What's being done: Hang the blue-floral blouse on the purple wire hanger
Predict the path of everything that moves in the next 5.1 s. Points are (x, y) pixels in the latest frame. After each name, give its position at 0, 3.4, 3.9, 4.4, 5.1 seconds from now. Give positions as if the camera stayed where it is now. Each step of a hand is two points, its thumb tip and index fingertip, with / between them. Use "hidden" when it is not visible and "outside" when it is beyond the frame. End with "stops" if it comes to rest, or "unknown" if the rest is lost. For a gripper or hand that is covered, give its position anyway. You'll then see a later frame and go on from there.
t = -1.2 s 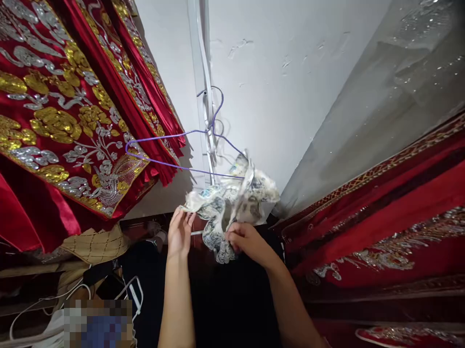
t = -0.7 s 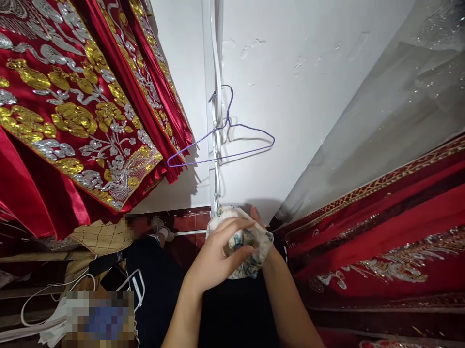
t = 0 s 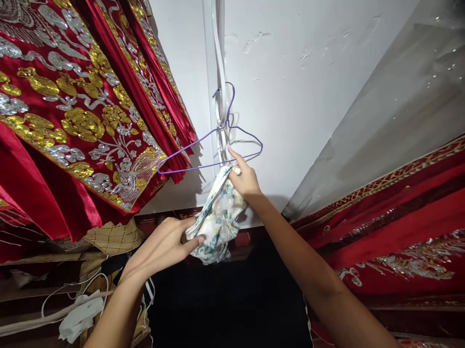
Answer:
blue-floral blouse: (217, 218) (241, 240) (191, 287) (214, 192) (204, 191)
purple wire hanger: (217, 145) (198, 197) (197, 218) (217, 126) (215, 141)
left hand: (200, 238)/(198, 239) (200, 166)/(204, 175) (237, 185)/(236, 169) unknown
right hand: (232, 175)/(229, 154) (275, 282)/(252, 256) unknown

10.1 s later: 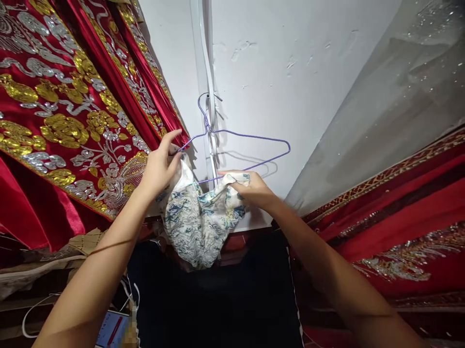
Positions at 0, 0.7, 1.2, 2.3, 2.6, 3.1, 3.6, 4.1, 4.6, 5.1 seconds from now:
blue-floral blouse: (202, 215) (233, 187) (226, 194) (197, 197) (204, 193) (212, 200) (207, 198) (221, 195) (221, 202) (211, 195)
purple wire hanger: (222, 153) (214, 141) (215, 146) (223, 146) (215, 147) (221, 154) stops
left hand: (182, 158)/(186, 144) (183, 142)/(185, 142) (169, 165)/(172, 162) (171, 186)/(189, 195) (203, 225)/(199, 210) (211, 249)/(203, 231) (191, 234)/(170, 226) (231, 236)/(227, 232) (223, 166)/(225, 161) (147, 200)/(151, 199)
right hand: (231, 182)/(227, 173) (279, 133)/(264, 146) (301, 141)/(273, 145) (250, 173)/(263, 144) (250, 168)/(256, 145) (240, 223)/(235, 236) (230, 237)/(230, 247) (232, 186)/(229, 194) (228, 161)/(225, 172) (230, 221)/(229, 233)

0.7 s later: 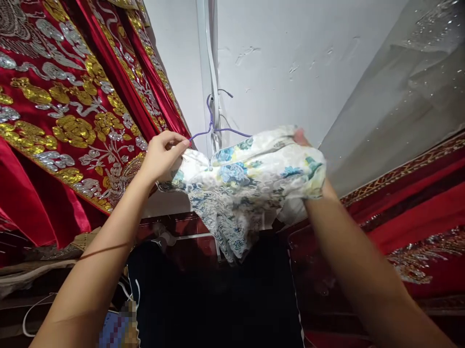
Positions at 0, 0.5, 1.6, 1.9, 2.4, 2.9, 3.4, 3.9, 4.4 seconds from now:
blue-floral blouse: (236, 189) (229, 195) (200, 198) (206, 194) (214, 201) (209, 199) (224, 196) (225, 203) (214, 196)
purple wire hanger: (218, 143) (219, 148) (227, 149) (219, 149) (224, 156) stops
left hand: (188, 144)/(189, 144) (174, 166)/(176, 163) (175, 187)/(193, 195) (206, 225)/(202, 211) (213, 250)/(205, 232) (194, 235)/(173, 226) (233, 237)/(229, 233) (227, 167)/(229, 162) (150, 200)/(155, 199)
right hand: (282, 136)/(266, 148) (304, 144)/(276, 148) (253, 175)/(266, 147) (252, 170)/(259, 148) (242, 224)/(237, 237) (232, 238)/(232, 248) (235, 187)/(232, 195) (232, 163)/(228, 174) (232, 223)/(231, 234)

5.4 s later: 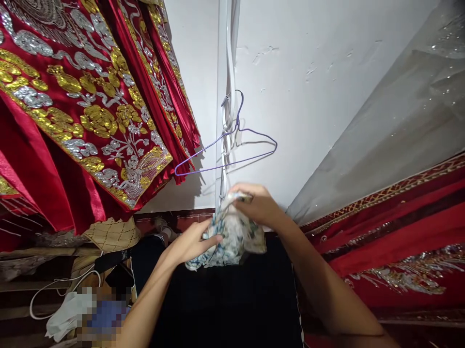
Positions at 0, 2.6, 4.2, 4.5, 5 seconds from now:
blue-floral blouse: (229, 237) (275, 200) (218, 205) (217, 196) (216, 201)
purple wire hanger: (232, 149) (264, 117) (227, 143) (235, 134) (230, 142)
left hand: (216, 231)/(218, 230) (213, 142)/(213, 120) unknown
right hand: (235, 201)/(229, 194) (284, 131)/(267, 144) (257, 149)/(262, 123) (268, 152)/(276, 125) (232, 197)/(219, 180)

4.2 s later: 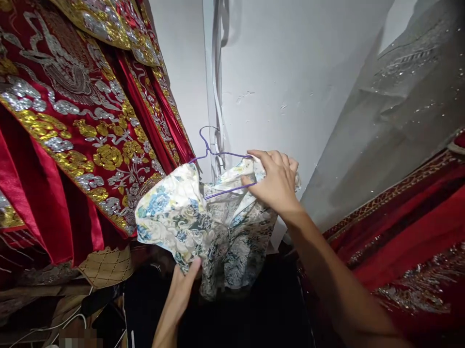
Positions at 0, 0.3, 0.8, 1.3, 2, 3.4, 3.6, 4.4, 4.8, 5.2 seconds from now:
blue-floral blouse: (214, 227) (214, 218) (214, 223) (204, 220) (204, 220) (219, 216) (216, 214) (214, 213) (233, 228) (232, 269)
purple wire hanger: (218, 169) (225, 161) (219, 170) stops
right hand: (245, 172)/(247, 150) (256, 174)/(259, 151) (226, 219)/(213, 203) (229, 247)/(231, 255) (230, 253)/(237, 264) (230, 165)/(240, 173) (228, 162)/(234, 173) (236, 232)/(236, 239) (246, 246)/(250, 256) (239, 230)/(218, 246)

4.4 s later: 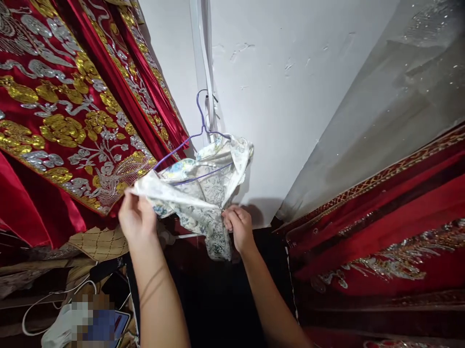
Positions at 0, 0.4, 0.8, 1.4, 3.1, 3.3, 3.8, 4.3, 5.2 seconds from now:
blue-floral blouse: (203, 193) (223, 208) (219, 247) (202, 220) (222, 183) (215, 209) (169, 275) (188, 205) (205, 202)
purple wire hanger: (198, 155) (198, 155) (198, 155) (198, 155) (188, 118) (167, 155) (174, 242) (216, 155) (218, 153)
left hand: (132, 185)/(138, 187) (183, 205)/(187, 207) (222, 227)/(227, 226) (177, 240)/(174, 250) (156, 136)/(159, 129) (155, 156)/(159, 156) (176, 174)/(182, 187) (158, 214)/(186, 204) (220, 251)/(213, 232)
right hand: (227, 211)/(227, 218) (236, 224)/(240, 233) (228, 210)/(207, 226) (218, 174)/(211, 170) (238, 120)/(225, 121) unknown

